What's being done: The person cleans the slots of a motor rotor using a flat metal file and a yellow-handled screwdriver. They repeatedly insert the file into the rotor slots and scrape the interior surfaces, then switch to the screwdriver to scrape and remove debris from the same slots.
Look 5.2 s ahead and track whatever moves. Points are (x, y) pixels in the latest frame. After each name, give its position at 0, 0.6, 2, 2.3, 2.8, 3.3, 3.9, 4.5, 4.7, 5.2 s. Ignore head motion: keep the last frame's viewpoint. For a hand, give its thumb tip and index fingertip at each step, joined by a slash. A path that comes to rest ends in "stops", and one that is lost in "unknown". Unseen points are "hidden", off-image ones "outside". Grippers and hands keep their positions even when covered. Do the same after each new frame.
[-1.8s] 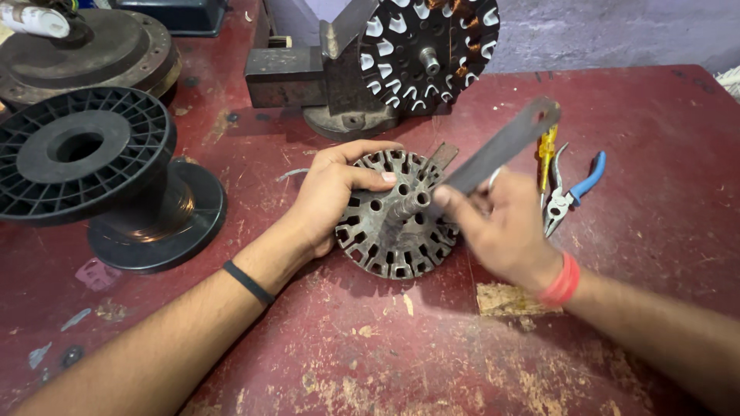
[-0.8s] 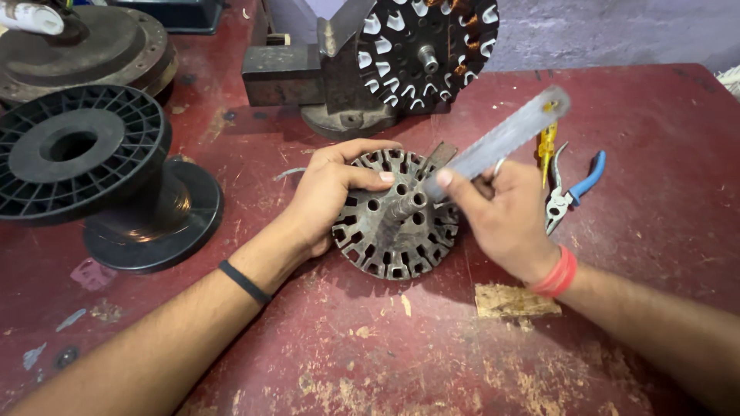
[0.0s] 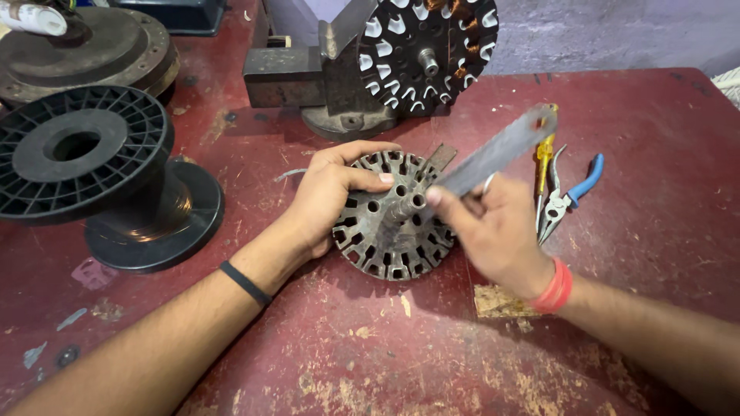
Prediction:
flat metal blade file: (489, 157) (493, 150) (482, 149) (483, 138) (483, 137) (487, 142) (491, 168) (493, 175) (535, 153) (516, 149)
left hand: (388, 181)/(401, 151) (387, 181)/(402, 151) (389, 181)/(403, 151) (390, 182)/(404, 150) (390, 180)/(405, 150) (390, 179)/(404, 149) (390, 180)/(404, 151) (388, 181)/(403, 151) (388, 180)/(407, 151) (397, 169)/(402, 142)
right hand: (435, 192)/(435, 201) (434, 187)/(430, 193) (426, 184)/(430, 191) (425, 183)/(438, 191) (426, 187)/(436, 193) (427, 190)/(436, 201) (433, 192)/(431, 199) (437, 202)/(437, 205) (464, 170)/(463, 177) (456, 187)/(458, 182)

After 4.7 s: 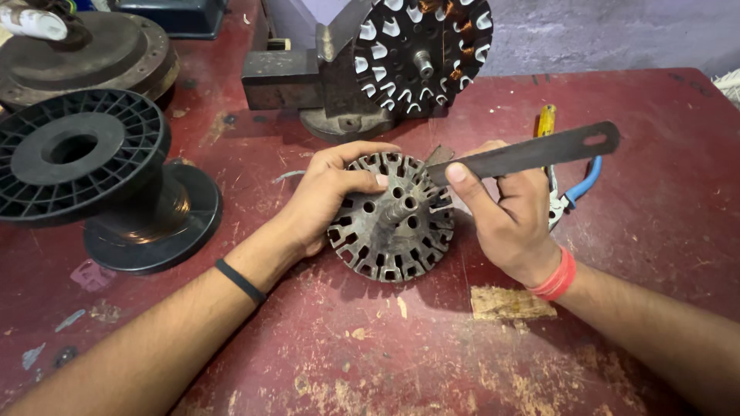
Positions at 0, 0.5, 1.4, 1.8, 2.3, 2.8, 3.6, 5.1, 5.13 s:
flat metal blade file: (523, 156) (503, 153) (459, 155) (437, 143) (426, 143) (426, 134) (430, 148) (462, 146) (463, 144)
left hand: (380, 183)/(399, 155) (388, 172)/(395, 146) (387, 187)/(397, 176) (387, 189)/(398, 175) stops
right hand: (453, 173)/(454, 180) (446, 191)/(448, 185) (408, 202)/(413, 199) (413, 204)/(410, 194) (417, 204)/(412, 198) (418, 198)/(415, 190) (420, 200)/(415, 194) (419, 204)/(427, 200) (420, 204)/(427, 201)

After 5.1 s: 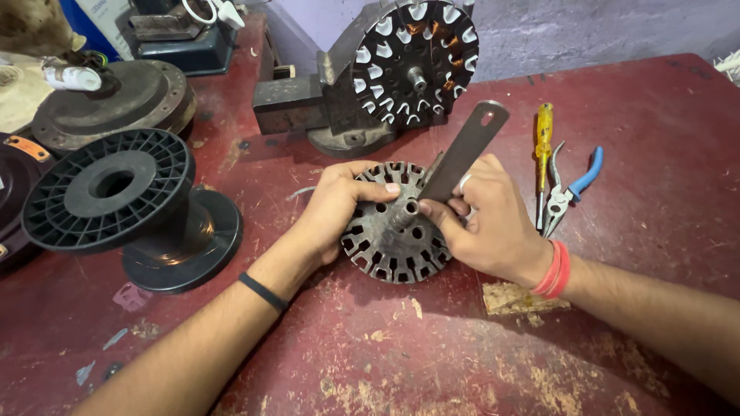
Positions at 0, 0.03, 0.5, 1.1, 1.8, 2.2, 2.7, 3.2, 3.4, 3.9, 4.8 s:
flat metal blade file: (461, 154) (461, 152) (470, 150) (466, 158) (562, 163) (496, 264) (491, 255) (507, 180) (525, 157) (485, 175) (462, 225)
right hand: (426, 212)/(432, 207) (427, 212)/(433, 208) (424, 205)/(439, 207) (423, 214)/(429, 215) (473, 191)/(475, 191) (442, 243)/(435, 229) (440, 240)/(432, 221) (472, 203)/(446, 181) (541, 202)/(468, 139) (602, 72)/(462, 142) (465, 244)/(427, 208)

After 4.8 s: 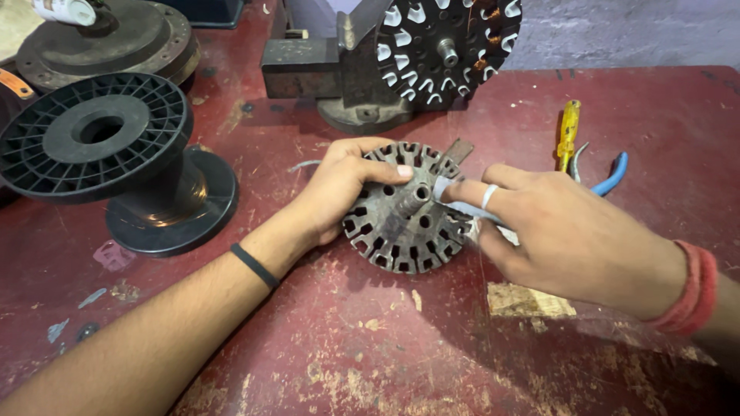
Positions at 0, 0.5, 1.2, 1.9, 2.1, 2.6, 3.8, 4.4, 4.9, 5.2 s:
flat metal blade file: (480, 213) (469, 228) (455, 243) (456, 214) (456, 228) (460, 227) (469, 223) (460, 213) (469, 218) (469, 219)
left hand: (405, 172)/(416, 161) (410, 179)/(419, 144) stops
right hand: (480, 233)/(443, 191) (447, 238)/(435, 208) (444, 263)/(431, 213) (449, 256)/(430, 201) (447, 259)/(426, 203) (457, 257)/(432, 208) (459, 243)/(433, 199) (457, 239)/(441, 209) (448, 234)/(434, 207) (450, 231)/(435, 205)

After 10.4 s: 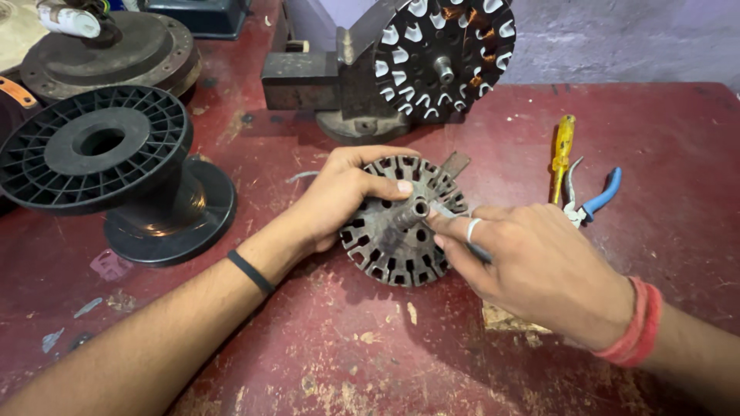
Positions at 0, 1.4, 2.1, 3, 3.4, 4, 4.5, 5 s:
flat metal blade file: (461, 230) (459, 232) (459, 232) (460, 225) (460, 228) (455, 238) (465, 228) (512, 139)
right hand: (441, 244)/(433, 221) (457, 258)/(433, 209) (454, 254)/(437, 201) (451, 249)/(437, 203) (451, 248)/(434, 200) (451, 244)/(439, 205) (458, 241)/(444, 207) (521, 151)/(501, 118)

